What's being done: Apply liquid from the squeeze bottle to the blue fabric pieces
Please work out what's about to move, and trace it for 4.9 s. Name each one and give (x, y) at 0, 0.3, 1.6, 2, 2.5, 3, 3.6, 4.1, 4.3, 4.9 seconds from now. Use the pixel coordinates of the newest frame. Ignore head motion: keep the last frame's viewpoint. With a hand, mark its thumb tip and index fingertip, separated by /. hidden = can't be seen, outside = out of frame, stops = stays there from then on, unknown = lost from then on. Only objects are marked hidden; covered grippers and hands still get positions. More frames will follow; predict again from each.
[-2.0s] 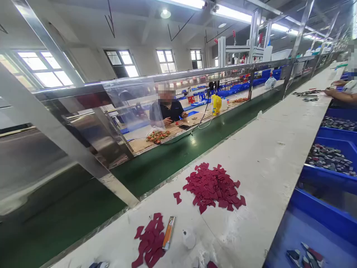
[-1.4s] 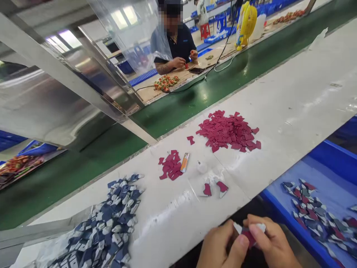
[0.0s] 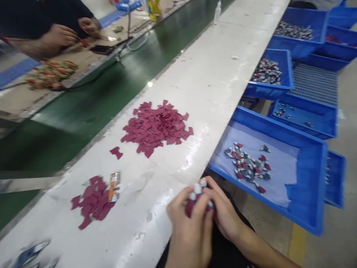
clear squeeze bottle: (141, 182) (141, 182) (141, 182) (146, 185) (163, 180) (164, 176) (161, 187) (177, 183) (183, 180) (181, 190)
blue and grey piece: hidden hidden hidden hidden (144, 213) (144, 213) (144, 213) (162, 213) stops
blue and grey piece: hidden hidden hidden hidden hidden (139, 230) (132, 221) stops
left hand: (201, 208)/(207, 193) (228, 202)/(233, 194) (106, 263)/(85, 257) (143, 256)/(122, 240) (151, 233)/(140, 222) (130, 243)/(133, 226) (141, 222)/(142, 213) (166, 222)/(158, 218) (169, 215)/(158, 216) (167, 214)/(160, 216)
right hand: (204, 187)/(201, 189) (219, 174)/(213, 178) (160, 188)/(164, 171) (127, 207)/(138, 187) (144, 200)/(151, 184) (148, 189)/(149, 175) (145, 201)/(147, 188) (162, 202)/(167, 182) (167, 190)/(171, 182) (163, 200)/(171, 196)

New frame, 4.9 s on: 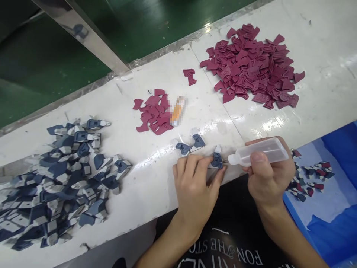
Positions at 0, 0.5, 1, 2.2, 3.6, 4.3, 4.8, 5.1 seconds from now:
clear squeeze bottle: (260, 153) (253, 153) (265, 159) (256, 151) (272, 157) (265, 147) (266, 147) (277, 149)
blue and grey piece: (216, 159) (217, 160) (218, 159) (218, 159) (226, 148) stops
blue and grey piece: (197, 141) (197, 141) (197, 141) (197, 141) (210, 169) stops
left hand: (220, 164)/(215, 161) (222, 165)/(215, 161) (220, 165)/(215, 162) (221, 164)/(215, 160) (212, 173)/(208, 172) (214, 170)/(210, 171) stops
right hand: (251, 150)/(248, 151) (243, 149)/(241, 150) (248, 154)/(254, 160) (241, 147)/(248, 153) (265, 155)/(257, 154) (258, 142)/(258, 149) (258, 142)/(259, 151) (271, 144)/(265, 150)

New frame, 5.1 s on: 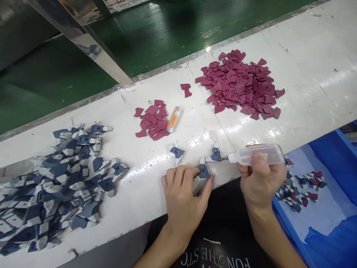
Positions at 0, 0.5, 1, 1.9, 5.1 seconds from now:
clear squeeze bottle: (258, 155) (235, 168) (233, 169) (233, 162) (224, 168)
blue and grey piece: (203, 172) (204, 171) (204, 171) (205, 172) (203, 158)
right hand: (252, 151)/(249, 156) (224, 168)/(226, 164) (221, 169)/(224, 165) (219, 160)/(226, 160) (214, 166)/(215, 164)

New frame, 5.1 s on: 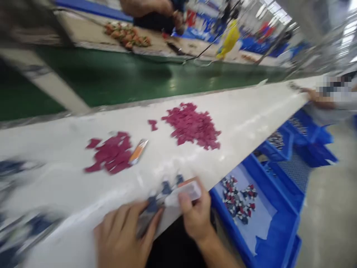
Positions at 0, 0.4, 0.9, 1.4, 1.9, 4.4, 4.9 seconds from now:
clear squeeze bottle: (184, 194) (179, 199) (176, 199) (182, 199) (175, 197) (166, 157) (166, 157)
blue and grey piece: (166, 188) (166, 188) (166, 188) (166, 188) (166, 188) hidden (176, 183)
blue and grey piece: hidden (150, 207) (148, 209) (147, 210) (145, 211) hidden (168, 185)
right hand: (175, 193)/(176, 192) (169, 198)/(172, 197) (166, 198)/(168, 198) (170, 197)/(175, 200) (165, 195)/(169, 193) (185, 159)/(182, 156) (197, 181)/(194, 185)

